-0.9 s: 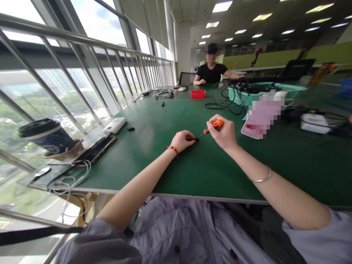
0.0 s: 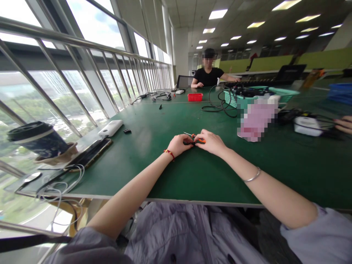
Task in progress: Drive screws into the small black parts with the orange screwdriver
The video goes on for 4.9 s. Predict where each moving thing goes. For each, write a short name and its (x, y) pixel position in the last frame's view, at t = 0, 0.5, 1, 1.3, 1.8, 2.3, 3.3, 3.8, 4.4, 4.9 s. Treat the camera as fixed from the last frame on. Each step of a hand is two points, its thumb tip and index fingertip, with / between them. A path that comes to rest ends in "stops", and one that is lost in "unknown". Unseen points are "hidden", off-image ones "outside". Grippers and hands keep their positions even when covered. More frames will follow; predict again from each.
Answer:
orange screwdriver: (197, 139) (197, 139) (197, 140) (197, 140) (193, 139) (191, 139) (192, 134) (195, 139) (201, 128) (201, 131)
small black part: (192, 143) (192, 143) (192, 143) (192, 144) (191, 144) (190, 143) (193, 143) (194, 144) (193, 145) (163, 141)
left hand: (192, 146)/(192, 144) (192, 146)/(193, 143) (192, 147)/(193, 143) (191, 147)/(192, 143) (191, 147)/(192, 143) (191, 147)/(191, 143) (192, 144)/(191, 143) (193, 147)/(192, 146) (195, 148)/(194, 148) (163, 144)/(163, 144)
right hand: (197, 144)/(195, 143) (195, 144)/(195, 143) (195, 144)/(195, 143) (195, 144)/(195, 144) (195, 144)/(195, 145) (195, 143)/(194, 143) (196, 144)/(195, 141) (198, 145)/(195, 145) (203, 133)/(201, 133) (201, 136)/(199, 136)

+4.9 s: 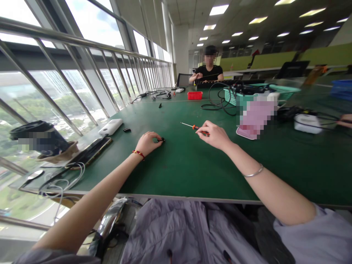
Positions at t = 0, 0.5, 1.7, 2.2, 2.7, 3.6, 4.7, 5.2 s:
orange screwdriver: (199, 129) (197, 131) (195, 134) (194, 135) (198, 134) (199, 138) (197, 139) (203, 127)
small black part: (161, 139) (144, 142) (145, 141) (144, 142) (185, 147) (193, 144) stops
left hand: (161, 142)/(162, 142) (143, 140)/(141, 141) (145, 141)/(142, 142) (145, 141)/(142, 142) (184, 149)/(183, 148) (193, 148)/(194, 146) (192, 147)/(193, 145) (191, 146)/(192, 145)
right hand: (199, 135)/(197, 134) (198, 136)/(196, 137) (196, 139)/(195, 139) (196, 140)/(194, 140) (197, 139)/(193, 135) (198, 144)/(196, 144) (198, 144)/(196, 143) (199, 132)/(200, 129)

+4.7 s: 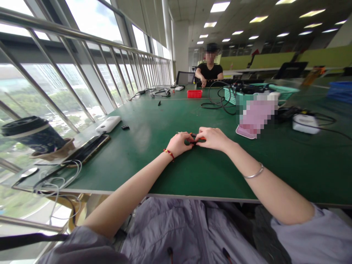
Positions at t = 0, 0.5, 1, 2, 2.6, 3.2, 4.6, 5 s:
orange screwdriver: (197, 137) (203, 125) (209, 125) (210, 127) (212, 127) (211, 129) stops
right hand: (198, 143)/(196, 142) (199, 130)/(201, 128) (206, 120)/(212, 124) (204, 120)/(209, 125) (204, 120)/(207, 120) (203, 123)/(205, 123) (201, 123)/(206, 119) (201, 125)/(206, 116)

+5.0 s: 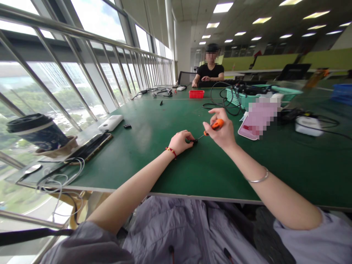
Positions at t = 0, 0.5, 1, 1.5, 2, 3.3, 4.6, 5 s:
right hand: (204, 124)/(209, 116) (204, 125)/(205, 121) (202, 127)/(205, 117) (203, 126)/(207, 117) (203, 125)/(207, 116) (204, 123)/(206, 124) (201, 126)/(207, 115) (203, 125)/(207, 116)

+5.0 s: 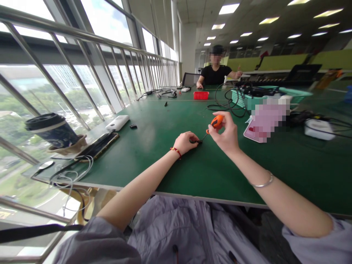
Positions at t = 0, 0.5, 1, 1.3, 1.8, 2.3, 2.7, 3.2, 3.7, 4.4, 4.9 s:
right hand: (209, 126)/(213, 117) (207, 126)/(213, 116) (207, 125)/(214, 115) (208, 125)/(212, 120) (212, 123)/(216, 131) (208, 126)/(213, 133) (206, 128)/(208, 122) (204, 130)/(208, 120) (205, 130)/(208, 119) (206, 127)/(209, 125) (204, 128)/(205, 128)

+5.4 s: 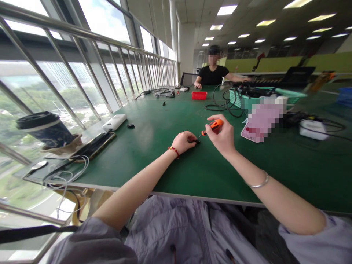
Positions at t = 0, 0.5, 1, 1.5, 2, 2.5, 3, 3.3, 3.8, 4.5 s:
orange screwdriver: (210, 128) (205, 127) (211, 133) (211, 132) (207, 127) (207, 130) (203, 138) (202, 139) (204, 137) (209, 132)
right hand: (206, 125)/(208, 123) (203, 129)/(207, 120) (203, 127)/(208, 120) (203, 127)/(205, 124) (203, 129)/(205, 120) (203, 129)/(203, 128) (200, 143)/(198, 141) (199, 142)/(198, 141) (200, 141)/(198, 139) (203, 136)/(202, 135)

